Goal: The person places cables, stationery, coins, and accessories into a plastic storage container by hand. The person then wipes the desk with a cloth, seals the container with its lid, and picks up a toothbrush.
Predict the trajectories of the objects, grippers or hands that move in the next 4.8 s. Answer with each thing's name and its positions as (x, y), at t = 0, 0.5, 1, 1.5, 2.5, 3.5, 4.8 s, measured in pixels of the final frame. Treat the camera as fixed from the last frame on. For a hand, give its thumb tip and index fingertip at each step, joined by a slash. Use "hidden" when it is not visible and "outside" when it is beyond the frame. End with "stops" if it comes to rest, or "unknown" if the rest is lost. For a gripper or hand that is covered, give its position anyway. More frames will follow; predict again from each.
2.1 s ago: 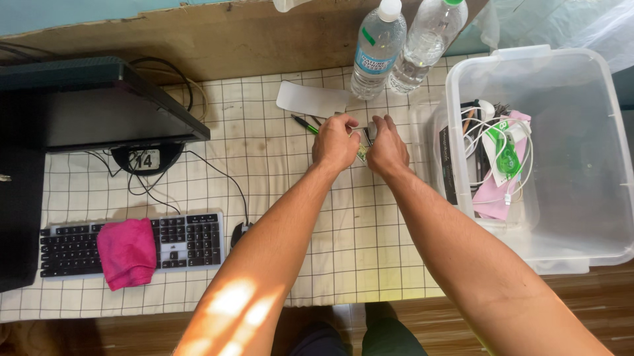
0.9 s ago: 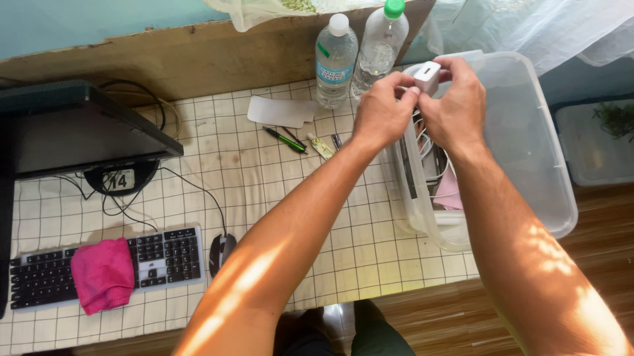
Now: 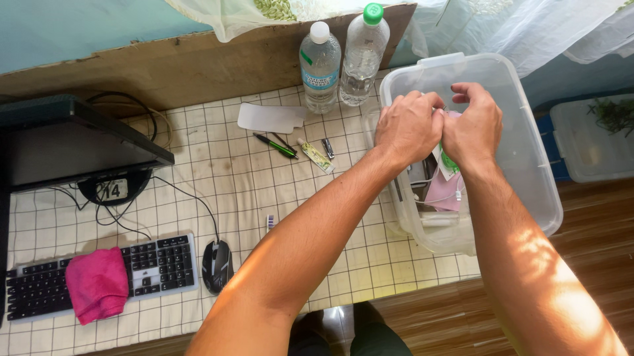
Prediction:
metal nail clipper: (328, 148) (328, 148) (325, 149) (323, 149) (341, 84) hidden hidden
left hand: (439, 114)/(439, 106) (383, 89)/(386, 86) (318, 135)/(318, 131) (310, 159)/(309, 154) (345, 89)/(345, 91) (446, 106)/(442, 90) (301, 157)/(298, 149)
right hand: (441, 110)/(456, 88) (388, 96)/(389, 81) (325, 141)/(331, 135) (318, 158)/(331, 147) (343, 97)/(346, 99) (455, 109)/(461, 104) (312, 167)/(318, 152)

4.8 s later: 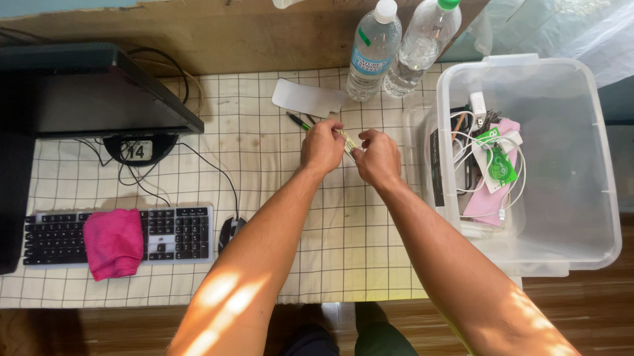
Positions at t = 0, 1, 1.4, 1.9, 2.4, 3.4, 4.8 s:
small yellow-green and white tube: (348, 141) (338, 142) (378, 89) (493, 91) (483, 155) stops
green and black pen: (300, 122) (300, 122) (300, 122) (300, 122) (300, 122) (300, 122) (307, 143)
left hand: (343, 136)/(341, 128) (332, 138)/(325, 130) (375, 88)/(376, 90) (487, 108)/(487, 83) (507, 122)/(508, 99) (358, 113)/(359, 101) (307, 156)/(292, 146)
right hand: (354, 149)/(362, 134) (348, 160)/(350, 155) (390, 112)/(390, 115) (511, 107)/(511, 106) (534, 114)/(539, 104) (364, 112)/(367, 103) (322, 158)/(326, 159)

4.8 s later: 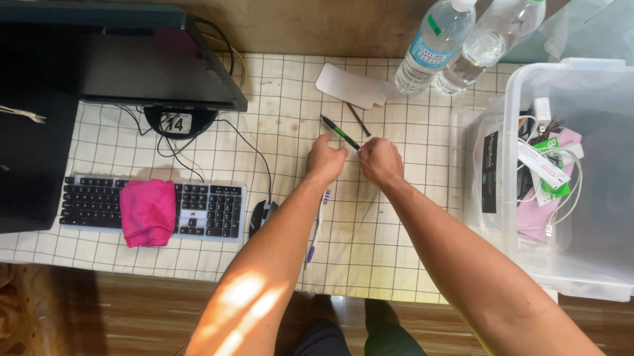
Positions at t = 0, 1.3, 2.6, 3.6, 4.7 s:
green and black pen: (342, 133) (565, 132) (529, 178) stops
wide rounded white paper card: (350, 86) (350, 86) (350, 86) (357, 87) (370, 85)
left hand: (345, 147)/(328, 135) (592, 125)/(590, 105) (397, 85)/(393, 85) (331, 90)/(323, 84) (348, 70)/(353, 68)
right hand: (362, 151)/(365, 153) (621, 140)/(621, 138) (411, 100)/(418, 92) (376, 104)/(387, 103) (406, 89)/(418, 71)

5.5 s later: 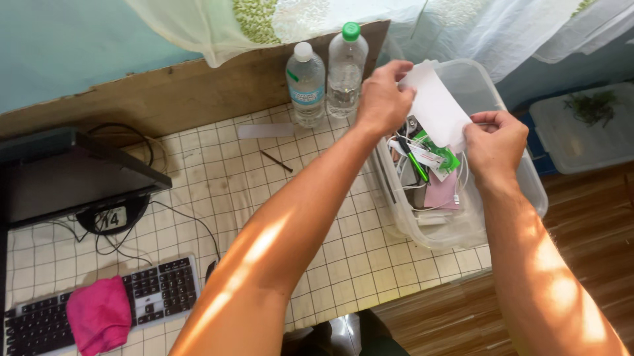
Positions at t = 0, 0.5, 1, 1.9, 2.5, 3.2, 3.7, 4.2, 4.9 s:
wide rounded white paper card: (437, 105) (433, 140) stops
narrow white paper strip: (266, 131) (266, 131) (266, 131) (267, 135) (267, 136) (258, 123) (376, 101) (414, 144) (416, 138)
left hand: (408, 88)/(407, 65) (412, 111)/(414, 99) (341, 115)/(341, 105) (250, 144)/(241, 133) (251, 138)/(233, 130) (230, 108)/(223, 103) (355, 88)/(346, 60) (409, 101)/(402, 105) (317, 117)/(314, 106)
right hand: (466, 122)/(468, 119) (450, 120)/(455, 116) (356, 117)/(360, 110) (283, 153)/(290, 140) (274, 148)/(290, 133) (275, 142)/(277, 133) (378, 116)/(374, 87) (431, 127)/(437, 105) (330, 122)/(331, 109)

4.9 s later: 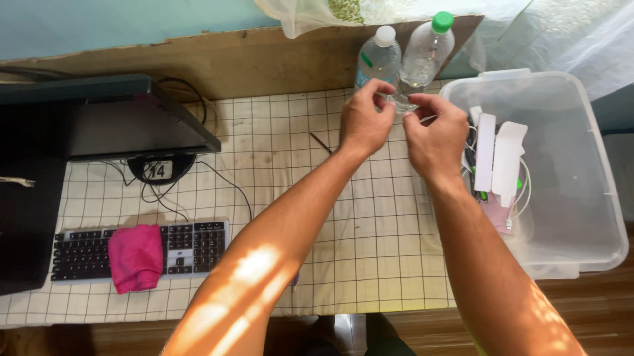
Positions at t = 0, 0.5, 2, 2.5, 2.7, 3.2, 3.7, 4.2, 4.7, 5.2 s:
long dark metal nail: (321, 142) (321, 142) (410, 109) hidden hidden hidden hidden hidden hidden hidden
clear plastic storage container: (529, 174) (529, 174) (529, 174) (529, 174) (529, 174) (529, 174) (512, 170) (520, 169) (517, 171) (496, 159)
left hand: (392, 104)/(391, 92) (319, 137)/(317, 133) (413, 109)/(408, 100) (497, 144)/(496, 128) (492, 150)/(496, 133) (479, 152)/(491, 122) (474, 152)/(445, 110) (477, 169)/(451, 132) (464, 163)/(447, 139) (380, 167)/(375, 162)
right hand: (409, 112)/(412, 98) (338, 143)/(342, 136) (407, 121)/(412, 117) (489, 147)/(493, 147) (482, 154)/(483, 152) (541, 146)/(540, 130) (588, 154)/(616, 130) (594, 155)/(623, 129) (601, 151)/(620, 131) (499, 116)/(501, 116)

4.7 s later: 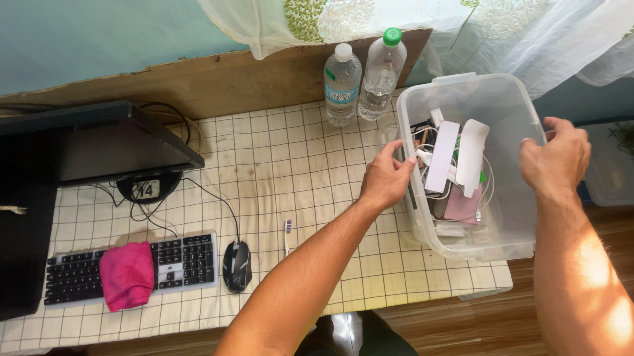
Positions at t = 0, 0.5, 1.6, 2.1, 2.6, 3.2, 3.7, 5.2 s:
pink cloth: (127, 276) (127, 276) (122, 267) (133, 270) (151, 259) (268, 181) (275, 172) (195, 139)
left hand: (413, 161)/(399, 141) (339, 171)/(336, 167) (118, 269)/(95, 275) (130, 272)/(99, 280) (129, 253)/(137, 244) (241, 179)/(226, 166) (248, 188)/(245, 182) (244, 207)/(229, 194)
right hand: (531, 142)/(544, 123) (435, 117)/(438, 117) (147, 257)/(141, 239) (141, 261)/(139, 245) (152, 253)/(151, 246) (270, 169)/(274, 153) (295, 154)/(295, 148) (217, 141)/(196, 138)

